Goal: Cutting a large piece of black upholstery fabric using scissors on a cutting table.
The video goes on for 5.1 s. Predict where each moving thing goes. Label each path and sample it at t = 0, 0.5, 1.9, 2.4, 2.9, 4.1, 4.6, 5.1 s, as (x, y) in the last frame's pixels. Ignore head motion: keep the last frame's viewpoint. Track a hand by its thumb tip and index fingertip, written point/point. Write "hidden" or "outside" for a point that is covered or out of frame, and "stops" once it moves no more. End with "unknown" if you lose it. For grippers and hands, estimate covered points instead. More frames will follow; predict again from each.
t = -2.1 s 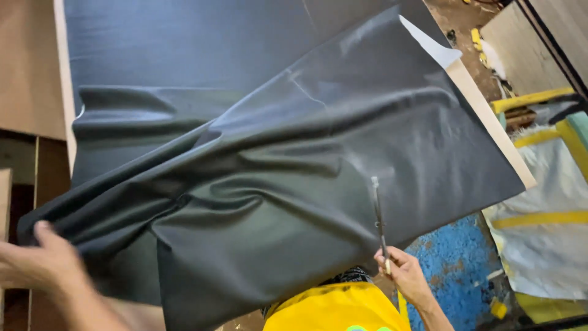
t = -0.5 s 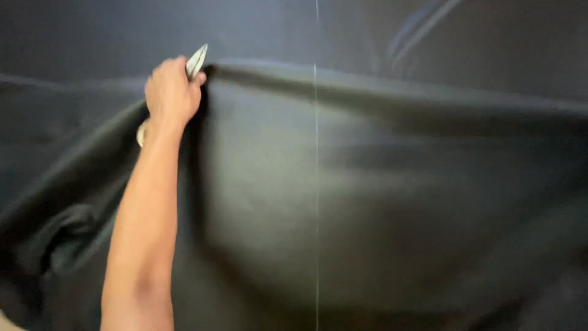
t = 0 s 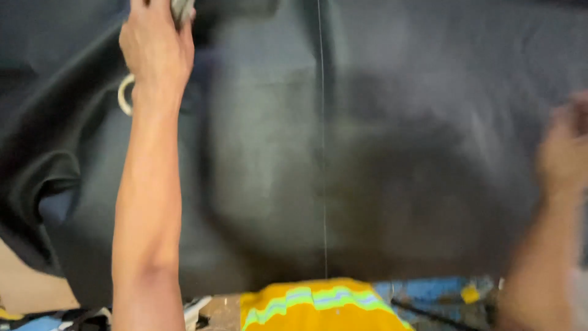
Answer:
large metal scissors: (158, 51) (264, 304) outside outside outside outside (329, 320) outside
black upholstery fabric: (294, 147) (263, 228) (299, 189) (298, 235) (310, 299) (294, 329) (291, 301) (289, 290)
left hand: (187, 12)/(171, 10) (271, 272)/(278, 277) (312, 246)/(298, 245) (304, 303)/(297, 303) outside outside outside outside

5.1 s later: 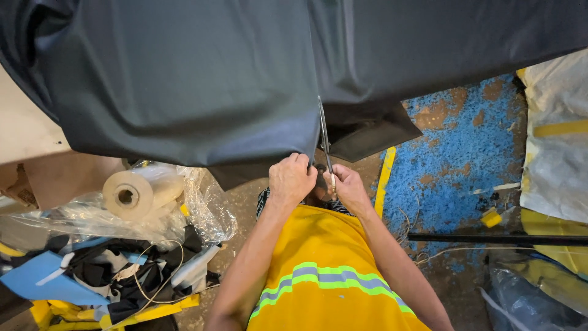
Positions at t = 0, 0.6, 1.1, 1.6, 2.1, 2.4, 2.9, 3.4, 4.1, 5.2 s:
large metal scissors: (326, 147) (323, 125) (322, 123) (321, 100) (321, 99) (322, 91) (316, 81) (315, 80) (312, 54) (306, 19)
black upholstery fabric: (276, 74) (269, 63) (265, 59) (264, 55) (261, 46) (257, 39) (248, 7) outside outside outside
left hand: (310, 166)/(305, 167) (307, 168)/(300, 169) (305, 168)/(300, 169) (305, 170)/(298, 171) (304, 170)/(298, 171) (305, 169)/(297, 170) (307, 167)/(297, 168) (212, 41)/(188, 18) (205, 30)/(187, 15) (200, 29)/(187, 15)
right hand: (326, 173)/(326, 178) (322, 150)/(321, 156) (318, 149)/(321, 156) (320, 125)/(320, 134) (317, 125)/(320, 132) (320, 114)/(320, 124) (314, 106)/(317, 113) (314, 105)/(315, 112) (309, 84)/(312, 90) (305, 50)/(306, 56)

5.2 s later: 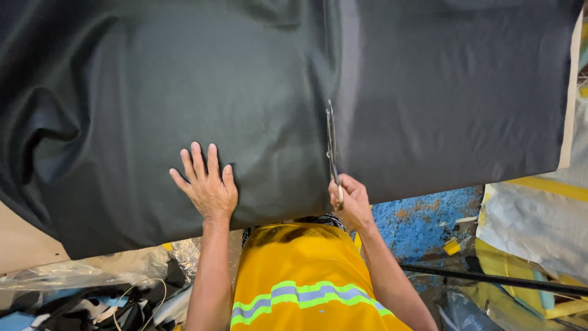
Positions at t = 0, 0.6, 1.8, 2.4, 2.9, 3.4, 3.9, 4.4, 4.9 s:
large metal scissors: (333, 154) (331, 139) (330, 99) (331, 71) (329, 125) (220, 273) (110, 265) (119, 251) (147, 316)
black upholstery fabric: (285, 110) (278, 101) (271, 88) (268, 78) (270, 84) (265, 136) (257, 128) (268, 104) (254, 147)
left hand: (229, 166)/(213, 146) (229, 166)/(213, 146) (227, 166)/(213, 146) (227, 164)/(213, 145) (228, 163)/(212, 145) (211, 224)/(222, 233) (100, 235)/(122, 254) (122, 229)/(123, 238) (136, 287)/(144, 302)
right hand: (330, 184)/(331, 190) (327, 168)/(330, 177) (326, 129)/(329, 139) (328, 102)/(329, 112) (329, 151)/(326, 158) (256, 309)/(258, 306) outside (392, 186)/(382, 197) (365, 257)/(359, 271)

